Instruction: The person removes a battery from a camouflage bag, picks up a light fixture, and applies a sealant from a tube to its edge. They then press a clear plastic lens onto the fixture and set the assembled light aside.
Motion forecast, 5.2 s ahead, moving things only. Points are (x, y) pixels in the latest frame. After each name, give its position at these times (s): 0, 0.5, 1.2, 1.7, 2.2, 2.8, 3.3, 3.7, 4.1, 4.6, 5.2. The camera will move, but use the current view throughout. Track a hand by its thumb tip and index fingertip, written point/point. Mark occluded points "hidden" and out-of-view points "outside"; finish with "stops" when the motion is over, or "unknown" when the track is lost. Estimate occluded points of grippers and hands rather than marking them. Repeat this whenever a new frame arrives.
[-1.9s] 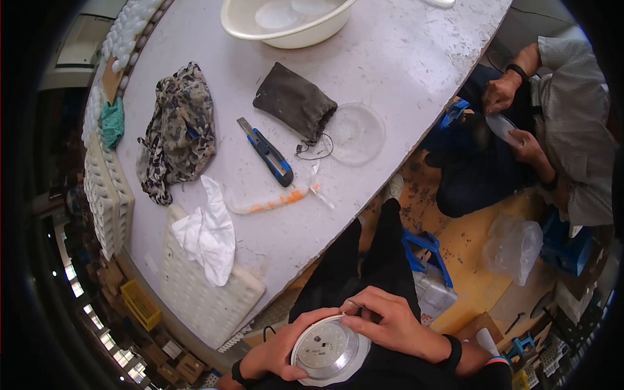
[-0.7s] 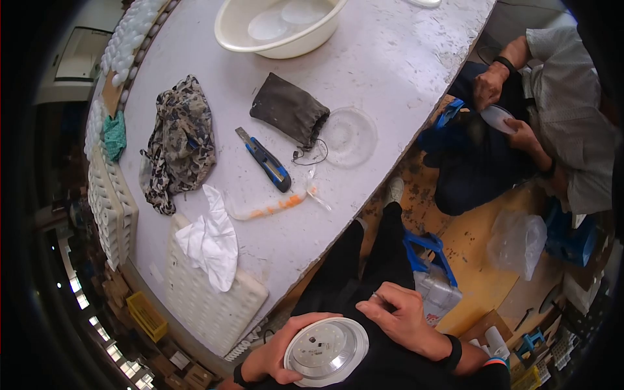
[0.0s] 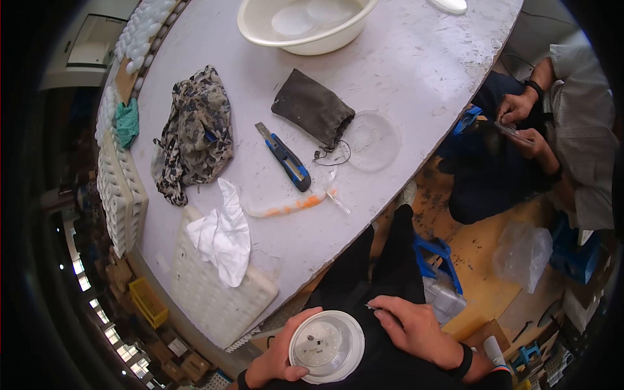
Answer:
small metal scraper blade: (373, 308) hidden hidden hidden hidden hidden hidden hidden hidden hidden (333, 314)
left hand: (313, 370)/(312, 310) (314, 374)/(320, 310) (310, 368)/(332, 309) (319, 377)/(336, 313) (317, 374)/(339, 316) (316, 373)/(339, 319) (314, 371)/(338, 316) (311, 368)/(341, 318) (308, 361)/(339, 313) (298, 337)/(347, 321) (296, 307)/(342, 320)
right hand: (380, 314)/(374, 299) (360, 329)/(349, 316) (357, 331)/(337, 316) (365, 335)/(337, 320) (372, 333)/(358, 320) (356, 341)/(349, 334) (365, 333)/(347, 323) (351, 340)/(343, 333) (353, 329)/(349, 324) (331, 334)/(308, 327) (319, 323)/(317, 312)

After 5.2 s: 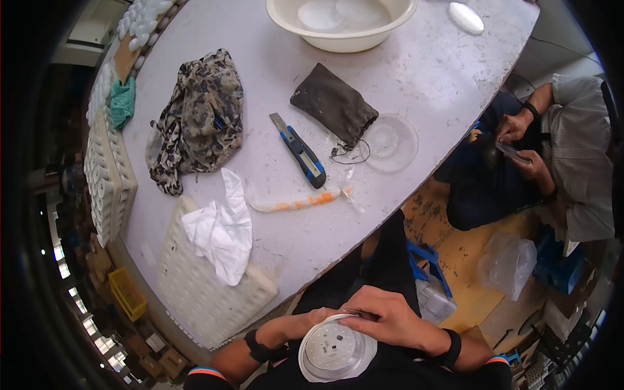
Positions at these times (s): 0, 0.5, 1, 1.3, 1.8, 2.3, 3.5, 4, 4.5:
round white light fixture: (336, 349) (319, 348) (311, 358) (313, 360) (315, 348) (314, 346) (315, 356) stops
small metal scraper blade: (359, 313) (355, 294) (362, 304) (366, 310) (354, 318) hidden hidden hidden hidden
left hand: (319, 307)/(357, 320) (299, 362)/(329, 303) outside/(321, 320) outside/(321, 328) (292, 356)/(322, 307) (294, 350)/(324, 305) (302, 364)/(334, 318) (307, 360)/(340, 326) (295, 339)/(342, 334)
right hand: (345, 323)/(341, 312) (344, 305)/(349, 302) (330, 334)/(335, 322) (356, 314)/(356, 306) (360, 325)/(353, 306) (349, 333)/(339, 315) (360, 341)/(339, 325) (358, 344)/(330, 331) (337, 341)/(317, 330)

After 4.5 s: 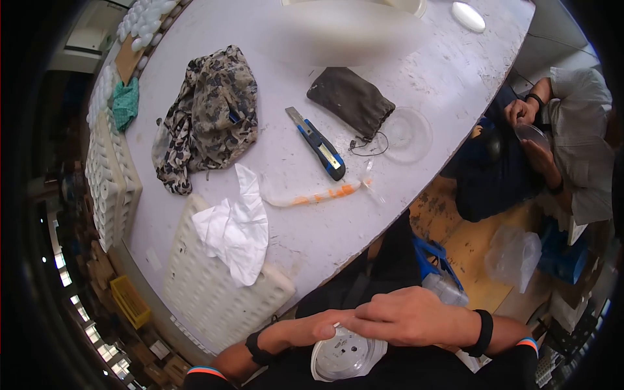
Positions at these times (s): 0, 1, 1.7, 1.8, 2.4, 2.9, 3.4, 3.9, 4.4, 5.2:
round white light fixture: (347, 353) (351, 346) (349, 354) (350, 351) (349, 350) (354, 342) (346, 351) (334, 341) (340, 350) (341, 355)
small metal scraper blade: hidden (383, 318) (378, 315) (377, 315) (372, 313) (389, 296) (415, 261) (371, 305) hidden hidden
left hand: (331, 333)/(373, 326) (337, 368)/(359, 302) (335, 332)/(372, 323) (336, 330)/(373, 322) (336, 321)/(372, 322) (330, 346)/(364, 300) (317, 377)/(351, 310) (306, 342)/(332, 299) (324, 370)/(341, 309) (326, 350)/(359, 316)
right hand: (375, 330)/(355, 321) (393, 326)/(382, 308) (388, 335)/(361, 321) (399, 331)/(375, 316) (361, 325)/(357, 310) (369, 305)/(378, 300) (403, 274)/(406, 257) (385, 315)/(371, 292) (387, 332)/(364, 314) (382, 336)/(353, 318)

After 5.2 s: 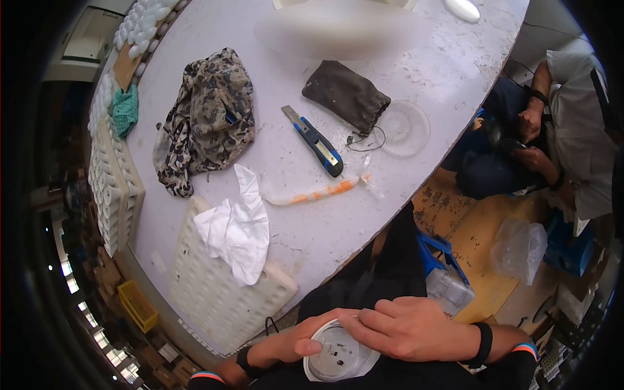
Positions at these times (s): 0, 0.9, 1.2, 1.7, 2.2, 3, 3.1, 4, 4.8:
round white light fixture: (339, 352) (330, 341) (331, 345) (336, 354) (334, 348) (337, 354) (339, 354) (337, 350) (344, 349)
small metal scraper blade: hidden (371, 317) (365, 318) (353, 319) (375, 325) hidden hidden hidden (391, 303)
left hand: (322, 347)/(358, 312) (295, 310)/(358, 316) (297, 318)/(352, 312) (316, 338)/(356, 315) (305, 328)/(356, 319) (315, 345)/(355, 316) (316, 344)/(356, 316) (314, 322)/(360, 326) (320, 357)/(358, 309)
right hand: (381, 333)/(351, 315) (376, 320)/(358, 302) (376, 323)/(355, 307) (371, 337)/(341, 317) (383, 323)/(362, 308) (386, 334)/(354, 315) (382, 333)/(352, 313) (360, 329)/(339, 316) (384, 308)/(377, 295)

